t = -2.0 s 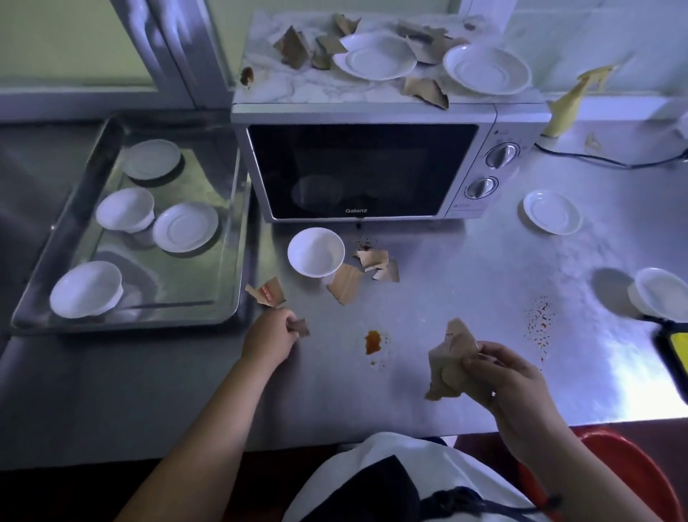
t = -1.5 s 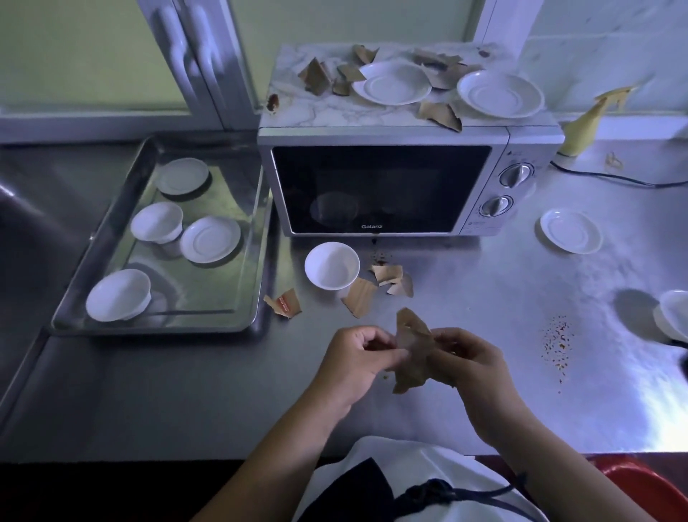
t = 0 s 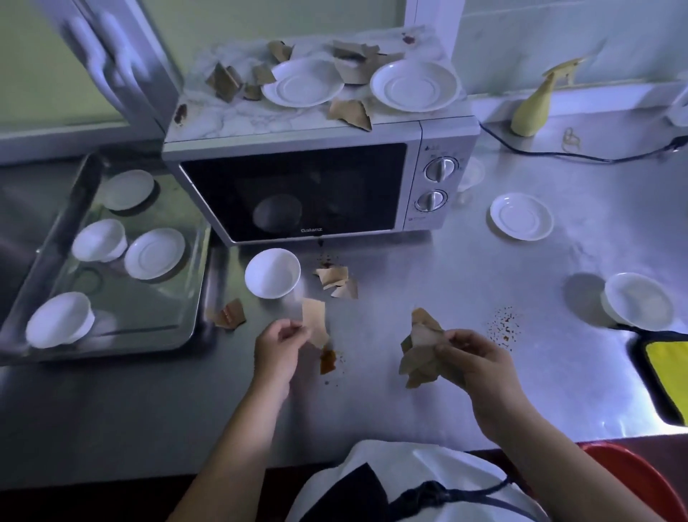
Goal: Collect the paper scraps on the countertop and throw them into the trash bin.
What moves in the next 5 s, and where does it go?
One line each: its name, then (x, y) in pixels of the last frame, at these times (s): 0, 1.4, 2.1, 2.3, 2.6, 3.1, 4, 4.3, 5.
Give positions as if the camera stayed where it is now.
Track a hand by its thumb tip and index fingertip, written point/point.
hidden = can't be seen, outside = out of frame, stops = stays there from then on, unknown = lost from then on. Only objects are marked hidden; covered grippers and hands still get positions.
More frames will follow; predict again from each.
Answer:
bunch of brown paper scraps: (423, 349) (473, 337) (503, 356) (486, 344) (462, 335) (447, 350) (465, 350) (441, 354) (393, 347)
rectangular brown paper scrap: (315, 322) (482, 326) hidden hidden hidden hidden hidden hidden hidden
crumpled brown paper scrap: (338, 281) (343, 276) (362, 288) (381, 294) (409, 312) (401, 347) (446, 352) (433, 356) hidden
left hand: (307, 332)/(303, 328) (351, 285)/(342, 272) (358, 294)/(362, 292) (390, 307)/(385, 292) (418, 323)/(411, 302) (429, 360)/(414, 336) (450, 349)/(447, 350) (431, 362)/(441, 356) (225, 333)/(234, 305)
right hand: (438, 352)/(436, 346) (479, 349)/(472, 339) (508, 366)/(506, 357) (491, 353)/(483, 346) (470, 341)/(457, 342) (454, 344)/(442, 335) (478, 357)/(466, 343) (443, 355)/(439, 348) (401, 346)/(402, 347)

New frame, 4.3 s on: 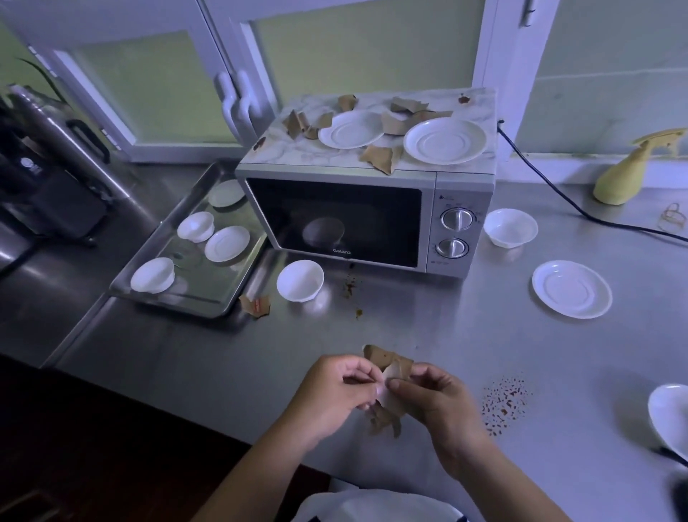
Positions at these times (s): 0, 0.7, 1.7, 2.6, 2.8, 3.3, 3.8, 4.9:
bunch of brown paper scraps: (387, 385) (397, 376) (340, 368) (387, 432) (394, 428) (441, 457) outside outside
brown paper scrap with red print: (255, 306) hidden (294, 367) (341, 402) (355, 402) (416, 448) hidden hidden
left hand: (376, 390)/(382, 385) (245, 316)/(260, 297) (263, 363)/(269, 351) (332, 403)/(328, 392) (330, 395)/(333, 369) (410, 490)/(419, 467) outside outside
right hand: (390, 387)/(390, 380) (361, 369)/(365, 371) (304, 367)/(304, 363) (336, 412)/(339, 407) (350, 413)/(355, 407) (424, 481)/(430, 458) outside outside

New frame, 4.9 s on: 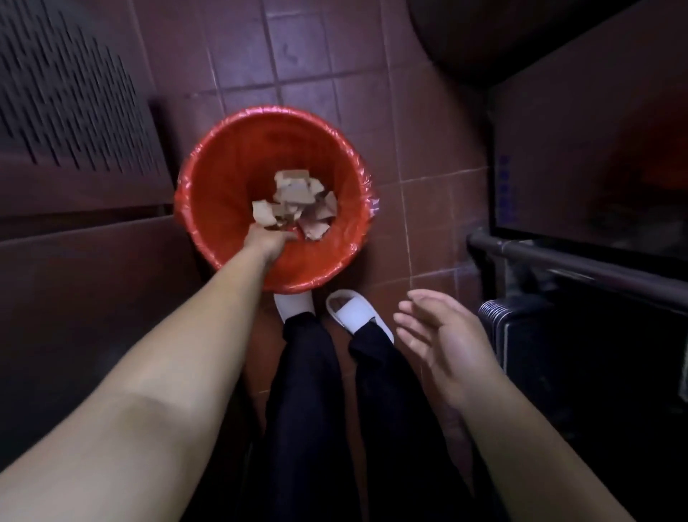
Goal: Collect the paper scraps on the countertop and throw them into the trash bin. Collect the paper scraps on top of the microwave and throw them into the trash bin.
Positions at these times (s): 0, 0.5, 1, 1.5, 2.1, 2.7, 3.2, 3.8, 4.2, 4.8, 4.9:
left hand: (298, 236)/(273, 228) (291, 346)/(289, 332) unknown
right hand: (415, 304)/(406, 296) (429, 347)/(403, 342) unknown

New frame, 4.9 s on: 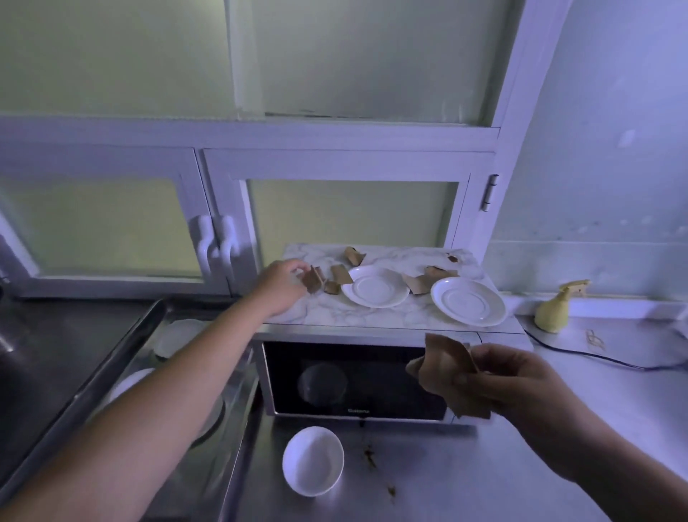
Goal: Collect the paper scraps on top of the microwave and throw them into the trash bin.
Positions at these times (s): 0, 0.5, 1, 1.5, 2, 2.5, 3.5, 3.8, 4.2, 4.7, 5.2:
stack of brown paper scraps: (451, 373) (491, 405) (386, 373) (354, 376) (407, 398) (479, 429) (434, 417) (386, 397) (420, 412) (468, 451) (478, 446)
folded brown paper scrap: (312, 279) (334, 276) (386, 368) (363, 371) (410, 377) hidden hidden hidden hidden hidden hidden
brown paper strip: (341, 274) (341, 274) (341, 274) (341, 274) (341, 274) (341, 274) (385, 346) (387, 380) hidden hidden hidden
left hand: (302, 290)/(312, 273) (325, 277)/(322, 275) (369, 380)/(358, 372) (346, 387)/(330, 377) (397, 402)/(379, 386) (325, 293)/(335, 271) (378, 342)/(378, 327) (388, 386)/(396, 369) (322, 288)/(320, 280) (326, 282)/(325, 273) (341, 297)/(344, 284)
right hand: (456, 384)/(440, 373) (499, 412)/(489, 393) (378, 377)/(381, 363) (358, 372)/(350, 374) (403, 389)/(399, 381) (487, 421)/(481, 402) (434, 418)/(440, 401) (406, 400)/(396, 390) (435, 404)/(421, 383) (483, 447)/(471, 416) (493, 439)/(492, 399)

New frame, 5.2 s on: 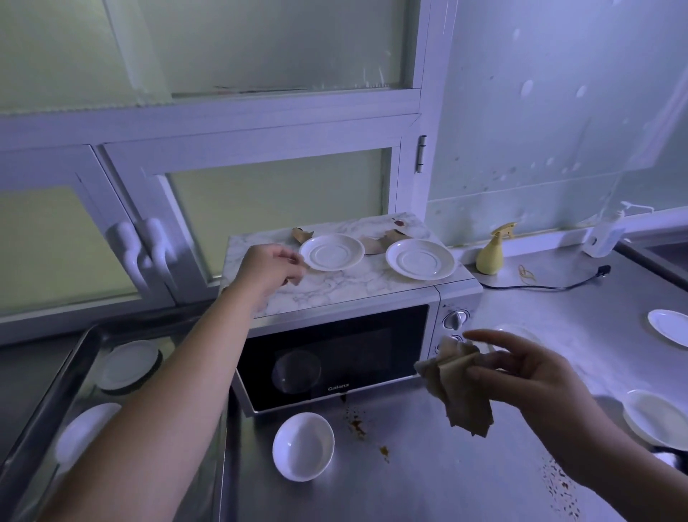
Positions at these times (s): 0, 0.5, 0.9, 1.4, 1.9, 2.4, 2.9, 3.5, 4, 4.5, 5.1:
stack of brown paper scraps: (457, 384) (493, 310) (549, 266) (548, 242) (559, 239) (536, 241) (542, 246) (611, 254) outside outside hidden
small brown paper scrap: (295, 276) (453, 300) hidden hidden hidden hidden hidden hidden hidden hidden hidden
large brown paper scrap: (382, 242) (382, 242) (382, 242) (382, 242) (382, 242) (381, 242) (379, 239) (419, 237) (559, 377) outside hidden
left hand: (300, 279)/(301, 265) (452, 303)/(453, 286) (484, 287)/(490, 277) (458, 250)/(465, 245) (387, 248)/(404, 230) (385, 243)/(389, 237) (376, 240)/(379, 228) (420, 233)/(429, 225) (587, 397)/(562, 400) outside outside
right hand: (469, 374)/(462, 339) (480, 319)/(473, 310) (499, 290)/(508, 274) (499, 268)/(506, 257) (529, 263)/(523, 256) (504, 268)/(505, 254) (510, 270)/(511, 256) (563, 271)/(549, 258) (608, 427)/(620, 409) outside outside

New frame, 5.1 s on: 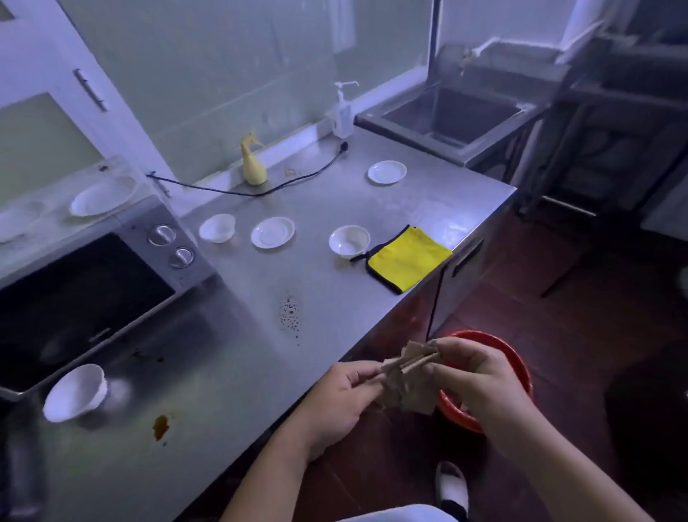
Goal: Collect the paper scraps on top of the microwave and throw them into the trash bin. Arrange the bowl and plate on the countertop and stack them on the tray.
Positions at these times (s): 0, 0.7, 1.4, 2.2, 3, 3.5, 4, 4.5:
stack of brown paper scraps: (411, 378) (530, 315) (478, 360) (511, 323) hidden hidden hidden hidden
left hand: (393, 374)/(412, 377) (499, 346)/(506, 337) (467, 380)/(467, 379) (481, 355)/(484, 354) (217, 420)/(219, 410) outside outside outside
right hand: (424, 372)/(419, 352) (511, 338)/(514, 324) (519, 373)/(518, 368) (541, 331)/(534, 331) (273, 354)/(261, 360) (40, 357)/(26, 364) outside outside

